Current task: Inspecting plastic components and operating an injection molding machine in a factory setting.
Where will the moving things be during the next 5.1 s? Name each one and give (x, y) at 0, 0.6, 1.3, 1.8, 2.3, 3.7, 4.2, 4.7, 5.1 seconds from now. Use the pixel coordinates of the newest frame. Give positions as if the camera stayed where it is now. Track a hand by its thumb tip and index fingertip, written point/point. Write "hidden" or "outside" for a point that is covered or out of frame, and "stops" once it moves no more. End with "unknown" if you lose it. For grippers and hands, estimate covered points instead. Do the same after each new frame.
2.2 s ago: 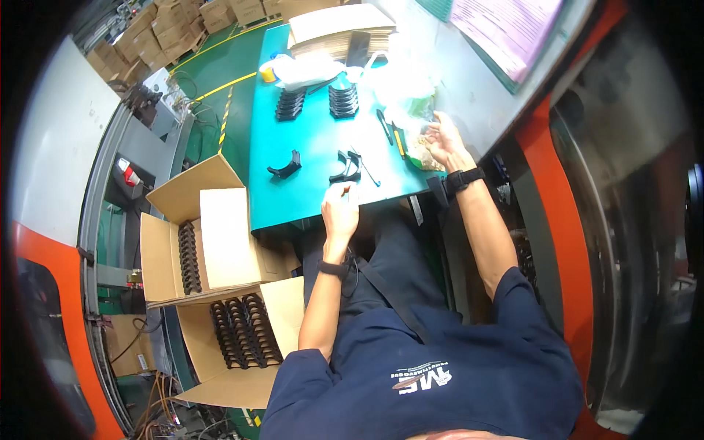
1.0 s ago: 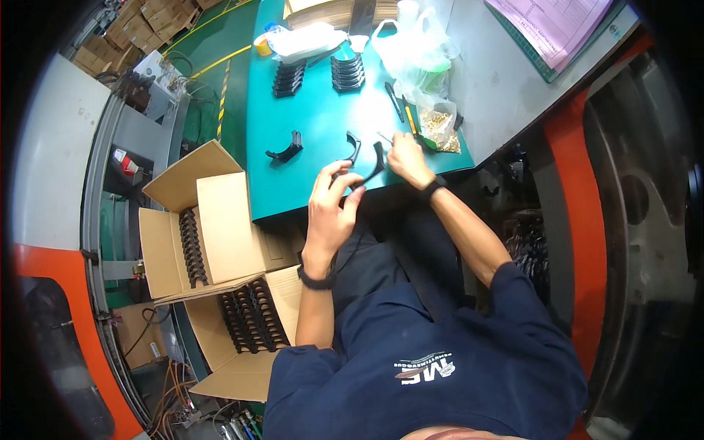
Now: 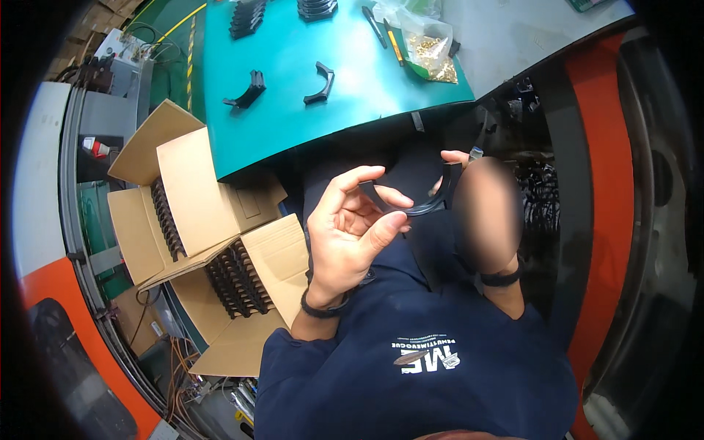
black curved plastic bracket: (422, 208) (423, 213) (417, 190) (417, 190) (428, 201) (412, 206) (408, 199) (408, 216) (424, 208)
thin metal trimming knife: (475, 154) (480, 198) (481, 201) (480, 201) (491, 211) (437, 247) (430, 252) (438, 235) (442, 232)
left hand: (400, 215)/(378, 165) (381, 197)/(388, 174) (392, 199)/(377, 155) (388, 198)/(373, 159) (411, 216)/(396, 170) (400, 179)/(409, 157) (392, 181)/(403, 161) (381, 192)/(401, 164) (418, 246)/(392, 205)
right hand: (475, 158)/(443, 152) (446, 195)/(433, 167) (439, 203)/(436, 169) (438, 206)/(432, 169) (447, 219)/(451, 177) (434, 200)/(407, 226) (436, 192)/(402, 223) (438, 208)/(410, 209) (445, 211)/(412, 203)

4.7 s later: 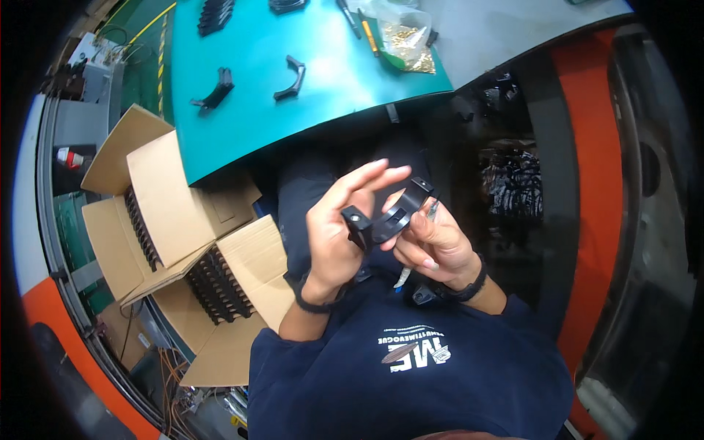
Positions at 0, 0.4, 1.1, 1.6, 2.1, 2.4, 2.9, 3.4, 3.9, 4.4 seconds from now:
black curved plastic bracket: (389, 221) (406, 213) (396, 218) (377, 223) (376, 222) (395, 205) hidden hidden hidden hidden
black curved plastic bracket: (296, 80) (296, 80) (296, 80) (296, 80) (296, 80) (296, 80) (296, 80) (297, 78) (397, 190) (395, 234)
thin metal trimming knife: (421, 236) (426, 233) (438, 220) (448, 228) (448, 227) (454, 213) (412, 194) (384, 166) (451, 182) (463, 222)
left hand: (360, 196)/(380, 163) (402, 253)/(373, 210) (401, 252)/(376, 227) (366, 240)/(344, 205) (364, 240)/(343, 203) (370, 219)/(346, 183) (295, 137)/(299, 129) (304, 91)/(295, 86) (368, 203)/(373, 188) (393, 253)/(331, 180)
right hand: (420, 209)/(391, 211) (429, 213)/(393, 205) (405, 224)/(384, 192) (402, 251)/(397, 201) (401, 249)/(397, 202) (419, 209)/(412, 187) (388, 174)/(394, 184) (376, 134)/(366, 142) (407, 195)/(410, 130) (414, 251)/(421, 160)

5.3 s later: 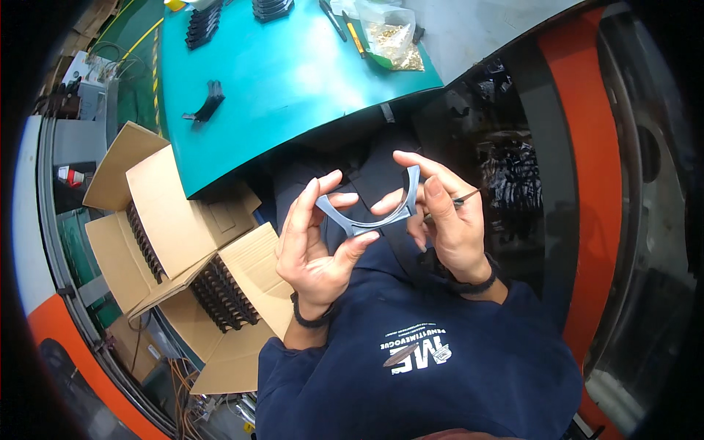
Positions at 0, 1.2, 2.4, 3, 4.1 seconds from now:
black curved plastic bracket: (372, 223) (379, 195) (351, 210) (385, 204) (388, 211)
thin metal trimming knife: (453, 205) (456, 191) (424, 217) (430, 196) hidden
left hand: (377, 234)/(311, 176) (367, 227)/(319, 199) (358, 220)/(333, 167) (284, 211)/(344, 177) (367, 235)/(337, 197)
right hand: (423, 182)/(397, 155) (438, 177)/(396, 168) (378, 236)/(371, 209) (400, 194)/(385, 195) (412, 219)/(404, 190)

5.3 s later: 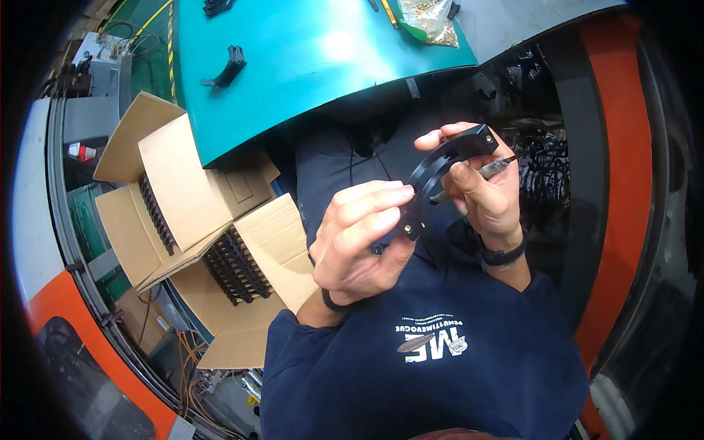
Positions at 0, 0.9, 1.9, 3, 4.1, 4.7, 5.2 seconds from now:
black curved plastic bracket: (436, 167) (416, 190) (386, 173) (378, 167) (370, 174) (341, 79) (315, 2)
thin metal trimming knife: (492, 168) (477, 179) (428, 177) (419, 169) (433, 148) (442, 142) (469, 148)
left hand: (419, 222)/(392, 207) (371, 188)/(346, 157) (389, 184)/(395, 183) (384, 167)/(391, 181) (347, 161)/(383, 184) (348, 84)/(357, 88) outside
right hand: (457, 167)/(444, 129) (435, 178)/(440, 174) (416, 183)/(431, 155) (413, 177)/(428, 152) (440, 155)/(448, 140) (452, 146)/(455, 136) (477, 152)/(478, 146)

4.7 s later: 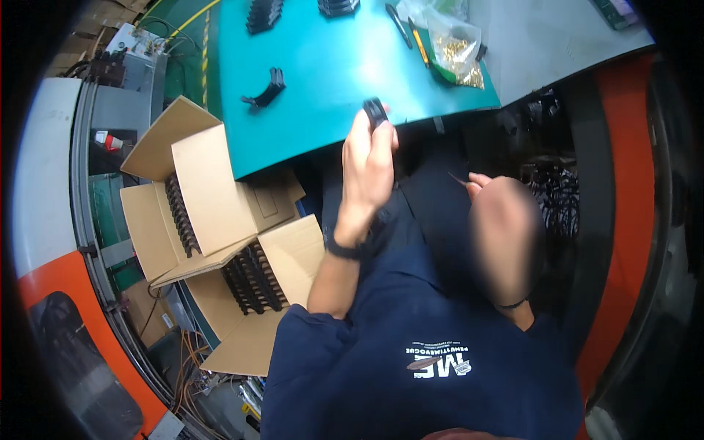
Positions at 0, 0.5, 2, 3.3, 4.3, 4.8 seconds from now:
black curved plastic bracket: (376, 114) (353, 31) (343, 15) stops
black curved plastic bracket: (269, 93) (269, 93) (284, 90) (431, 229) (412, 103) (439, 131)
thin metal trimming knife: (463, 183) (487, 188) (465, 191) (495, 214) (439, 98) (455, 111)
left hand: (383, 121)/(390, 125) (348, 28)/(351, 26) (285, 100)/(281, 92) (427, 236)/(383, 169) (304, 138)/(304, 133) (308, 145)/(309, 145)
right hand: (472, 186)/(475, 178) (494, 191)/(495, 185) (459, 190)/(459, 178) (450, 226)/(461, 161) (432, 100)/(437, 87) (437, 108)/(456, 109)

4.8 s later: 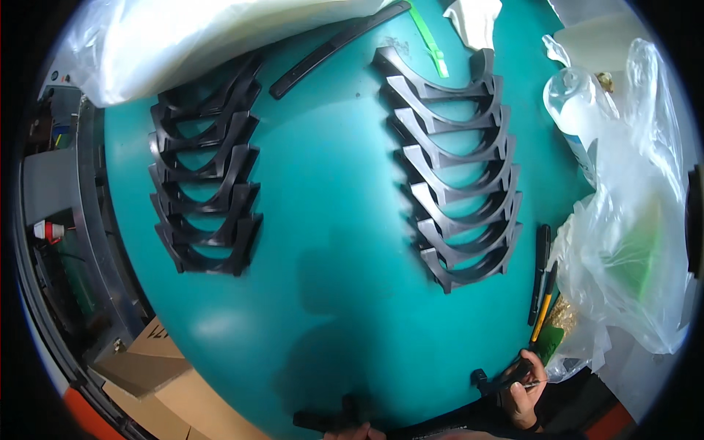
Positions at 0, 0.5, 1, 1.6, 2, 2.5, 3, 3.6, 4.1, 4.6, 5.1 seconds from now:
black curved plastic bracket: (500, 381) (502, 380) (480, 367) outside outside outside outside outside outside outside outside
thin metal trimming knife: (527, 386) (527, 386) (529, 436) outside outside outside outside outside outside outside outside
left hand: (358, 411)/(357, 407) (355, 408)/(354, 404) (359, 407)/(361, 409) outside outside outside outside outside outside outside outside
right hand: (514, 385)/(525, 348) (513, 385)/(526, 351) (506, 374)/(519, 340) outside outside outside outside outside outside outside outside

